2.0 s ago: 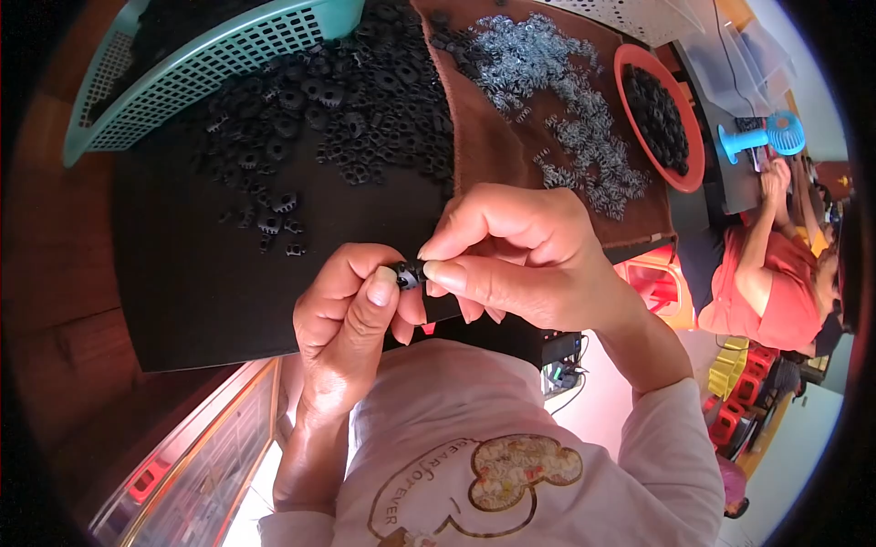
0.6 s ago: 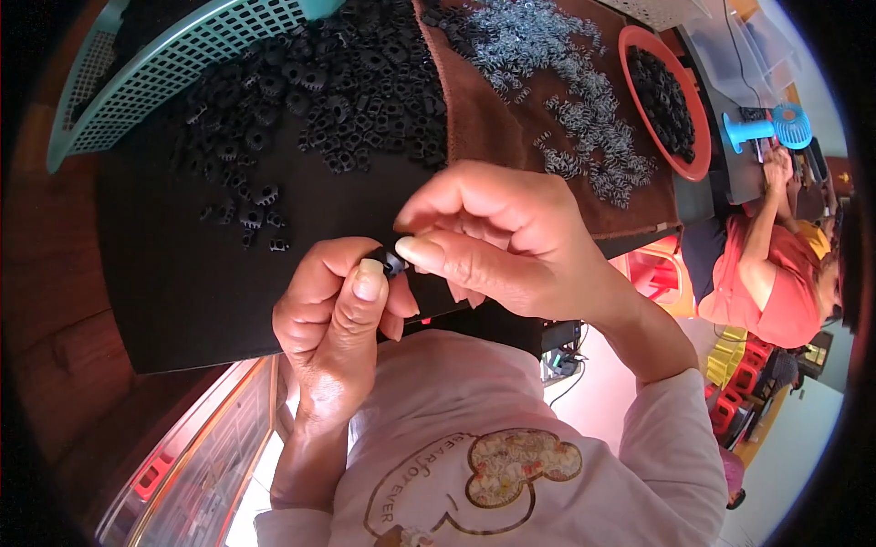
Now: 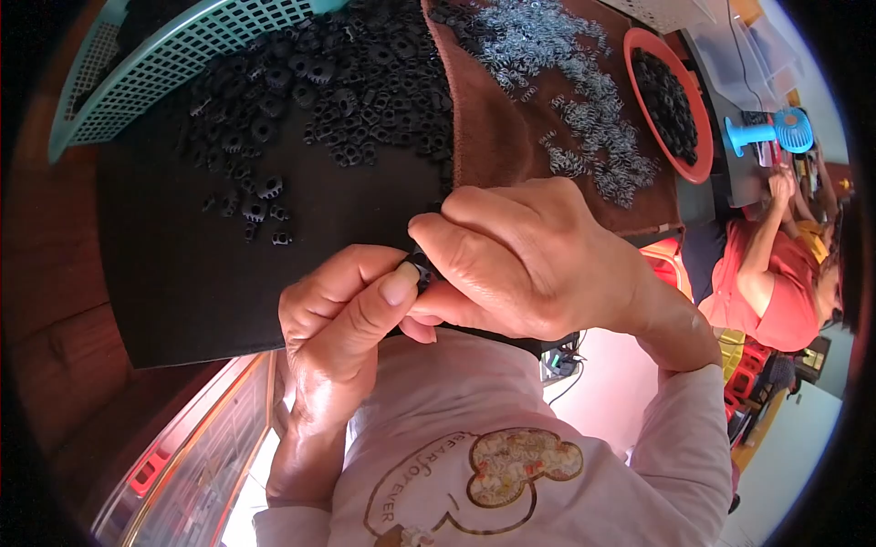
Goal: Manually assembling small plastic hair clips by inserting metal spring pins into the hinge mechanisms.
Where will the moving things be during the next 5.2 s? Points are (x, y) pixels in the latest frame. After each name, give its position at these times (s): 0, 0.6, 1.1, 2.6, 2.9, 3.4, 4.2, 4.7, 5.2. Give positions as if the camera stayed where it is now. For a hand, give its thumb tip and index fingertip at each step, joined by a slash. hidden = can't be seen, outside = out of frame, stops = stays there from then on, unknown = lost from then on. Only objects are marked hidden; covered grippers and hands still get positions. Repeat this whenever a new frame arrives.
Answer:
black plastic hair clip: (419, 268) (423, 273) (680, 98) hidden hidden hidden hidden hidden hidden
black plastic hair clip body: hidden hidden hidden hidden (319, 172) (399, 257) (385, 277) (392, 279) (387, 272)
left hand: (402, 278)/(424, 276) (399, 276)/(432, 272) (392, 273)/(430, 272) (406, 296)/(433, 294) (404, 293)/(431, 289) (347, 264)/(399, 251) (346, 267)/(385, 264) (355, 267)/(392, 274) (347, 262)/(387, 265)
right hand: (437, 300)/(445, 241) (443, 299)/(451, 235) (674, 116)/(688, 96) (300, 184)/(311, 172) (346, 188)/(349, 163) (422, 274)/(413, 242) (619, 170)/(612, 159) (575, 142)/(574, 139) (557, 171)/(542, 150)

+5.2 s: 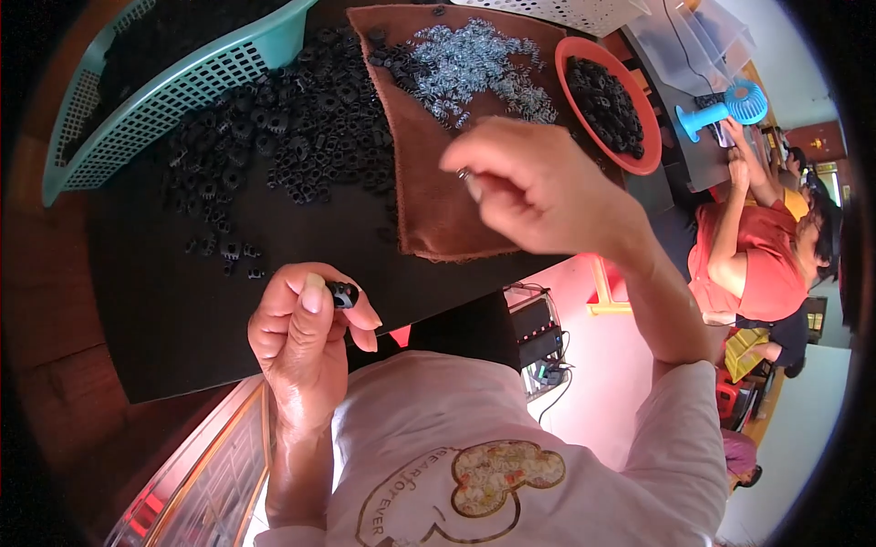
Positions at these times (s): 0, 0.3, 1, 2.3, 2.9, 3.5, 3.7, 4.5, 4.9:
black plastic hair clip body: (342, 294) (333, 290) (310, 290) (346, 299) (343, 297) (337, 297) (327, 292) stops
small black clip half: hidden hidden hidden hidden hidden hidden (326, 218) (342, 280) (340, 280)
left hand: (307, 287)/(343, 289) (299, 285)/(336, 279) (274, 281)/(318, 280) (318, 301)/(350, 299) (314, 297)/(348, 295) (310, 298)/(345, 296) (299, 295)/(335, 291) (298, 291)/(334, 281) (308, 295)/(334, 289)
right hand: (488, 190)/(469, 174) (395, 268)/(396, 255) (342, 312)/(304, 280) (363, 207)/(350, 189) (357, 212)/(342, 199) (355, 226)/(343, 212) (344, 228)/(337, 215) (353, 274)/(362, 272) (356, 292)/(357, 280)

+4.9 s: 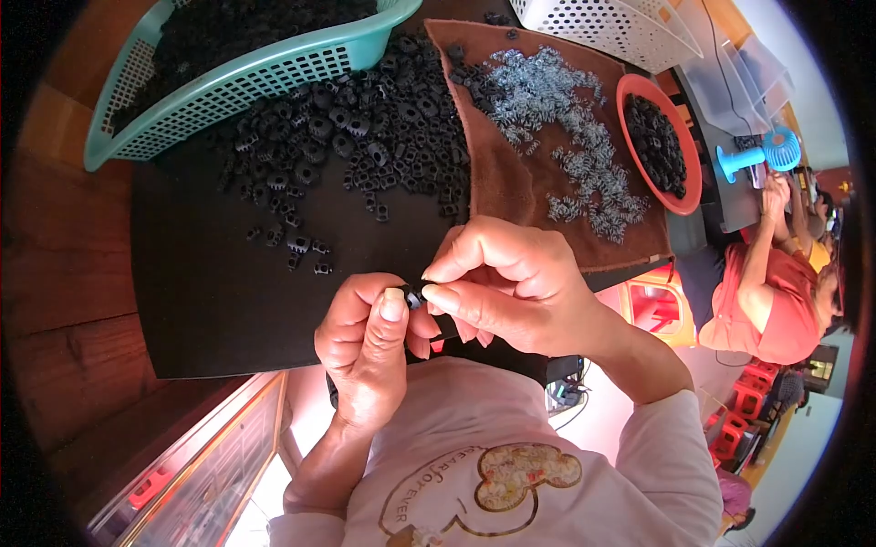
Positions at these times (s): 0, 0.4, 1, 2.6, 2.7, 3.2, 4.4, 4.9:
black plastic hair clip body: (412, 297) (422, 304) (428, 280) hidden hidden hidden hidden hidden
left hand: (390, 298)/(409, 294) (400, 303)/(420, 302) (414, 286)/(433, 293) (408, 301)/(445, 297) (413, 301)/(444, 297) (433, 308)/(455, 300) (438, 307)/(455, 296) (386, 289)/(410, 269)
right hand: (439, 300)/(440, 289) (443, 308)/(447, 302) (444, 278)/(440, 268) (681, 147)/(679, 135) (657, 146)/(655, 133) (402, 193)/(400, 182) (367, 191)/(367, 180) (412, 248)/(412, 216)

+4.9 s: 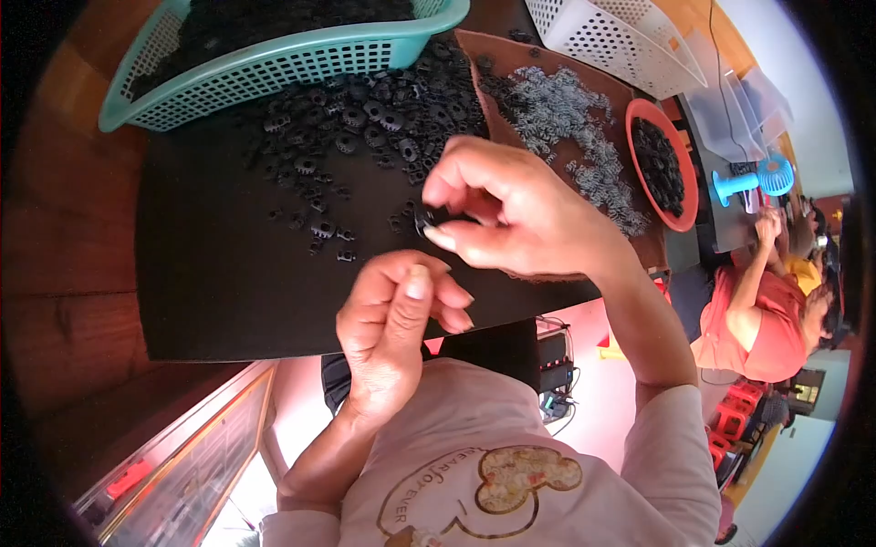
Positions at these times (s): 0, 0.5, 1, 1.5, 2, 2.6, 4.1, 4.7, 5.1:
black plastic hair clip body: (431, 217) (439, 298) (442, 279) (444, 276) (427, 285) (431, 282) (372, 268) (391, 272) (404, 274)
left hand: (418, 277)/(439, 261) (418, 305)/(434, 273) (434, 288)/(442, 256) (432, 285)/(440, 260) (399, 286)/(425, 268) (404, 286)/(421, 260) (342, 275)/(366, 258) unknown
right hand: (444, 240)/(446, 209) (460, 313)/(454, 300) (581, 170)/(571, 159) (567, 180)/(568, 176) (462, 272)/(453, 275) (448, 297)/(427, 257) (412, 227)/(414, 211) (409, 225)/(401, 206) (456, 241)/(458, 234)

